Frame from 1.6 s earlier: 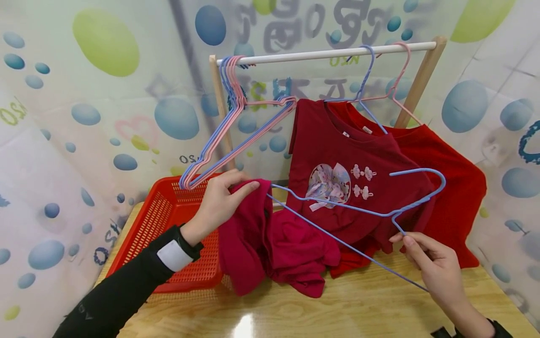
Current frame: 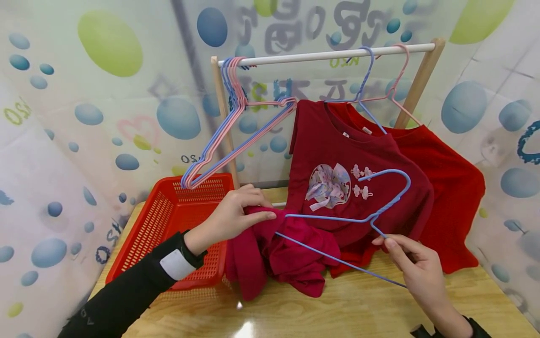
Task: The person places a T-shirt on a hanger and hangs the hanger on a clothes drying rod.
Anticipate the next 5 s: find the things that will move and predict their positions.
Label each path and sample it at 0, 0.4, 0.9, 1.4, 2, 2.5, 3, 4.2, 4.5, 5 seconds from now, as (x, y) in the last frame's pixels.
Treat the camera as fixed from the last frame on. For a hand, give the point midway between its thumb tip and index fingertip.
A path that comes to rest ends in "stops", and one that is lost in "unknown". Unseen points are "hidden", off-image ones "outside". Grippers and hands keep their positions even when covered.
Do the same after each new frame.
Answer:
magenta T-shirt: (277, 252) (277, 251) (276, 251) (275, 252) (274, 255) (274, 254) (274, 254) (267, 235) (267, 233) (270, 226)
blue wire hanger: (368, 228) (363, 227) (354, 225) (346, 223) (332, 222) (322, 222) (315, 222) (284, 177) (275, 172) (252, 158)
left hand: (282, 217) (284, 220) (284, 220) (287, 221) (291, 222) (295, 221) (299, 223) (271, 189) (267, 183) (247, 172)
right hand: (389, 242) (386, 240) (378, 236) (372, 235) (358, 234) (348, 233) (341, 232) (296, 253) (304, 241) (345, 210)

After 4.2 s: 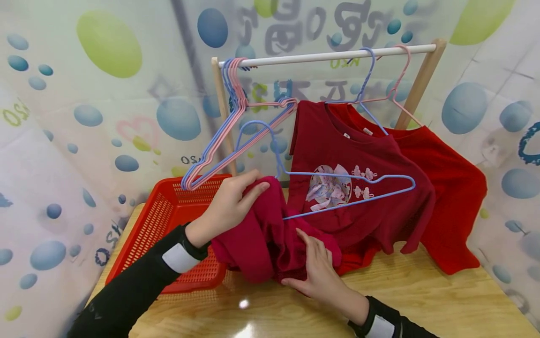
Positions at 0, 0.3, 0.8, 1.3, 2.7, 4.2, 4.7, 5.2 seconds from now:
magenta T-shirt: (268, 237) (268, 235) (271, 227) (289, 220) (304, 233) (296, 252) stops
blue wire hanger: (285, 178) (276, 173) (253, 159) (244, 159) (263, 195) (285, 202) stops
left hand: (272, 190) (268, 184) (248, 173) (244, 176) (259, 212) (280, 212) stops
right hand: (297, 254) (305, 243) (347, 211) (375, 174) (403, 189) (365, 211) (357, 211) (349, 210)

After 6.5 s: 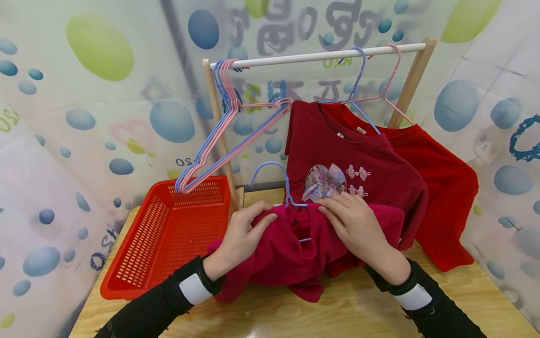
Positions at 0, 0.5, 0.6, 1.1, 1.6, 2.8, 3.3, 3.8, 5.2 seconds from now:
magenta T-shirt: (297, 255) (298, 256) (298, 256) (300, 256) (304, 259) (295, 251) (291, 245) (290, 249) (294, 255)
blue wire hanger: (289, 204) (293, 205) (295, 206) (300, 207) (317, 211) (327, 207) (344, 202) (338, 202) (286, 198)
left hand: (283, 215) (287, 217) (289, 217) (293, 220) (279, 222) (233, 214) (241, 200) unknown
right hand: (325, 208) (319, 210) (319, 210) (323, 212) (339, 214) (352, 211) (361, 207) (356, 207) (354, 210)

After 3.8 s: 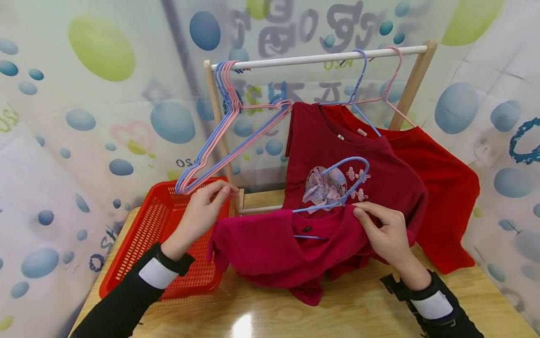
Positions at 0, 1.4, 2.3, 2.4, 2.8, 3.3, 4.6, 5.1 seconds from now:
magenta T-shirt: (291, 252) (295, 258) (301, 252) (300, 252) (300, 254) (297, 262) (294, 254) (286, 250)
blue wire hanger: (339, 204) (287, 200) (271, 195) (270, 195) (275, 203) (286, 209) (314, 204) (326, 201)
right hand: (357, 209) (355, 212) (407, 213) (407, 216) (403, 232) (371, 225) (380, 230) (386, 231)

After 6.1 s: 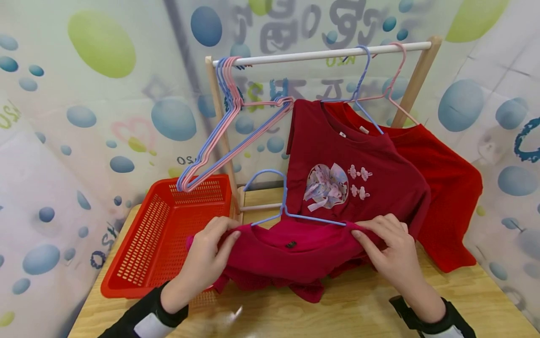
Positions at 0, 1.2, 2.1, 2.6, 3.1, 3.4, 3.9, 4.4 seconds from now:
magenta T-shirt: (294, 261) (296, 251) (293, 248) (293, 244) (297, 235) (306, 217) (317, 191) (329, 186)
blue wire hanger: (284, 214) (265, 205) (308, 198) (325, 192) (324, 184) (343, 155) (355, 121) (355, 100)
left hand: (247, 232) (236, 227) (221, 229) (205, 229) (216, 224) (227, 228) (237, 226) (240, 224)
right hand: (360, 230) (387, 219) (382, 218) (396, 214) (401, 212) (410, 202) (410, 185) (404, 165)

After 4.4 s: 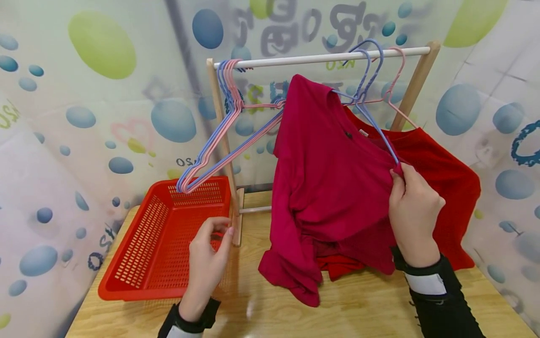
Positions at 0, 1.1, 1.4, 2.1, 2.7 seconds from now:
magenta T-shirt: (329, 188) (325, 175) (323, 179) (324, 188) (323, 190)
blue wire hanger: (355, 103) (347, 79) (338, 85) (328, 100) (325, 105)
right hand: (404, 167) (386, 136) (382, 141) (374, 146) (372, 150)

